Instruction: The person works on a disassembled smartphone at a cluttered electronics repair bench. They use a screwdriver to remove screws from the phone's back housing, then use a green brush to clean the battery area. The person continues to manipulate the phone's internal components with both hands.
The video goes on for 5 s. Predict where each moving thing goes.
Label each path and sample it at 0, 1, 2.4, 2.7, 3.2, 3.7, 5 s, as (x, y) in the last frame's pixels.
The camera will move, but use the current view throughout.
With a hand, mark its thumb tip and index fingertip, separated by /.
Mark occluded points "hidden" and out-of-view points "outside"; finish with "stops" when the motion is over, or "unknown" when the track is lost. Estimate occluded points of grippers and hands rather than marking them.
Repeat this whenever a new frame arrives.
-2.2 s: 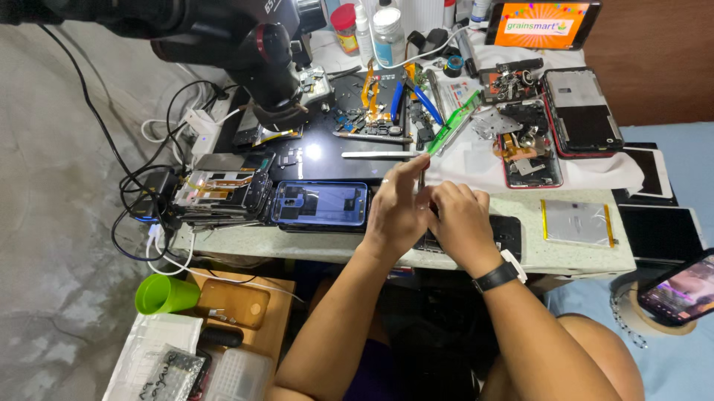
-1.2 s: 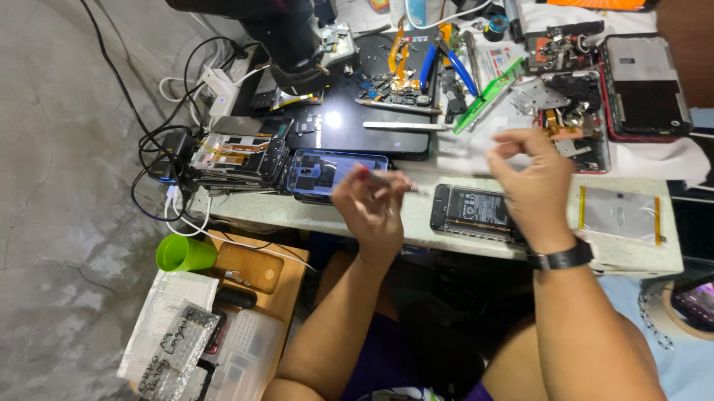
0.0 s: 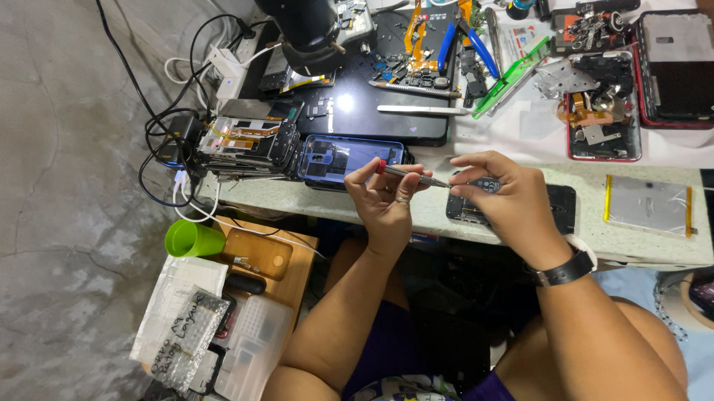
red-capped precision screwdriver: (413, 176) (463, 141) (469, 146) (476, 143) (477, 147) (475, 147) (482, 145)
left hand: (415, 178)/(382, 161) (466, 144)/(460, 113) (477, 149)/(471, 124) (491, 147)/(482, 125) (493, 151)/(484, 125) (484, 150)/(484, 125) (487, 155)/(488, 120)
right hand: (455, 191)/(455, 165) (474, 213)/(475, 173) (473, 217)/(473, 175) (472, 215)/(475, 177) (470, 212)/(478, 176) (471, 177)/(478, 174) (472, 176)/(479, 172)

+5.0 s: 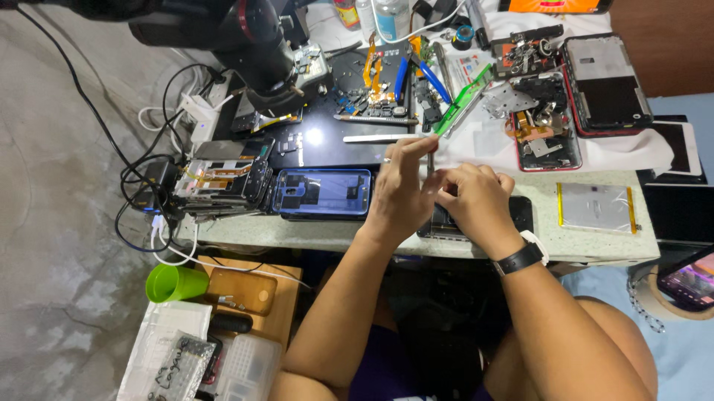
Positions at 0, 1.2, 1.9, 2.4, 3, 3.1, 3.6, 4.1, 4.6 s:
red-capped precision screwdriver: (431, 165) (393, 177) (382, 179) (406, 185) (415, 186) (413, 184) (414, 185) (416, 185) (409, 184)
left hand: (438, 173)/(431, 143) (393, 178)/(360, 165) (387, 180)/(352, 167) (414, 189)/(400, 166) (417, 191)/(412, 166) (420, 189)/(409, 162) (417, 193)/(412, 166) (420, 190)/(412, 166) (415, 189)/(404, 164)
right hand: (434, 192)/(440, 188) (446, 177)/(446, 177) (440, 198)/(439, 177) (426, 236)/(426, 204) stops

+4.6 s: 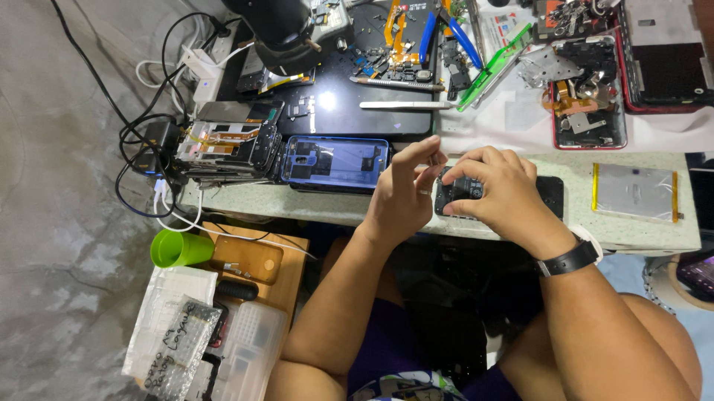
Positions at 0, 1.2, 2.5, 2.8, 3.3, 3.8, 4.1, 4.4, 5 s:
red-capped precision screwdriver: (434, 159) (444, 156) (453, 153) (450, 159) (451, 156) (450, 155) (453, 162) (453, 160) (430, 150)
left hand: (439, 165)/(430, 136) (443, 163)/(444, 130) (458, 159)/(457, 132) (449, 160)/(453, 131) (453, 168)/(453, 131) (450, 163)/(453, 127) (448, 171)/(462, 133) (450, 164)/(455, 130) (447, 149)/(418, 117)
right hand: (445, 215)/(450, 187) (444, 216)/(449, 186) (443, 221)/(451, 177) (447, 192)/(454, 181) (447, 193)/(453, 179) (447, 191)/(452, 179) (447, 191)/(453, 179) (445, 196)/(452, 183) (445, 190)/(452, 177)

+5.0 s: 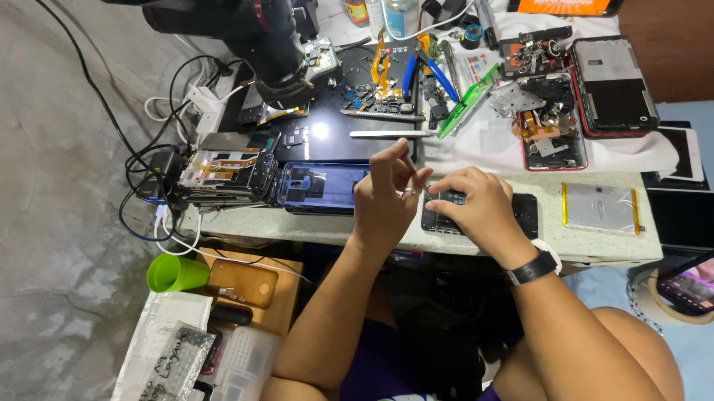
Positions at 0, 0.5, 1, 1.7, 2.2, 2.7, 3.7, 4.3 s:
red-capped precision screwdriver: (412, 168) (406, 176) (392, 172) (425, 184) (426, 183) (426, 184) (417, 182) (438, 189)
left hand: (427, 168)/(399, 140) (405, 177)/(370, 155) (395, 174)/(355, 152) (428, 190)/(421, 163) (431, 190)/(423, 163) (430, 192)/(424, 163) (419, 190)/(407, 162) (436, 196)/(438, 162)
right hand: (428, 206)/(435, 195) (456, 198)/(457, 189) (452, 207)/(452, 174) (440, 222)/(441, 206) stops

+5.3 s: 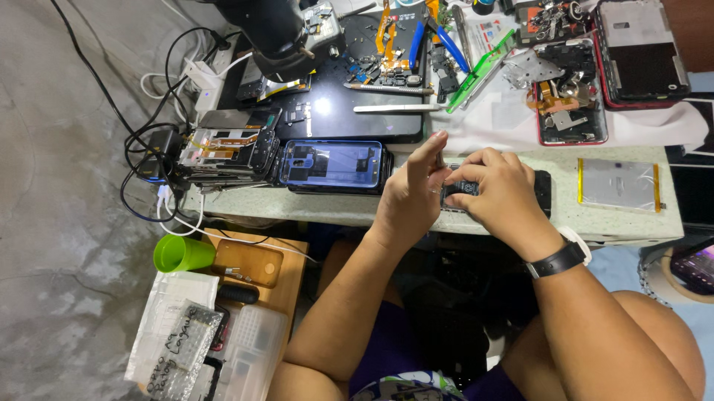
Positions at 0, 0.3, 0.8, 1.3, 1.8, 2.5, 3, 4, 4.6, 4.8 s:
red-capped precision screwdriver: (441, 159) (436, 161) (423, 158) (440, 165) (449, 165) (458, 169) (448, 175) (443, 165) stops
left hand: (447, 171)/(439, 135) (435, 173)/(429, 137) (429, 168)/(413, 136) (440, 174)/(433, 143) (440, 176)/(446, 144) (454, 177)/(462, 151) (458, 171)/(451, 152) (454, 173)/(444, 144) (448, 170)/(442, 135) (450, 174)/(437, 137)

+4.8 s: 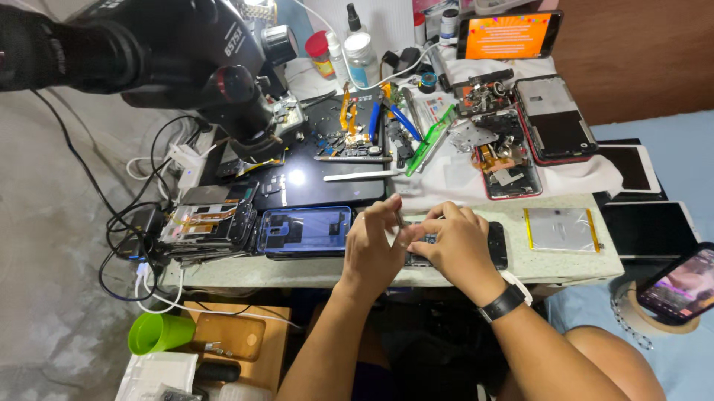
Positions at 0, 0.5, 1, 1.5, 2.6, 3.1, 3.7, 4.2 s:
red-capped precision screwdriver: (399, 219) (415, 225) (412, 224) (394, 222) (382, 201) (383, 208) (378, 228) (387, 229)
left hand: (410, 229)/(393, 200) (418, 234)/(415, 210) (413, 232)/(410, 207) (404, 229)/(389, 200) (387, 205)/(338, 182) (391, 213)/(344, 187) (387, 235)/(367, 213) (391, 235)/(380, 210)
right hand: (410, 248)/(414, 239) (415, 245)/(416, 241) (410, 248)/(416, 240) (411, 248)/(415, 245) (438, 220)/(442, 214) (431, 227)/(430, 216) (408, 266)/(402, 238) (408, 266)/(403, 239)

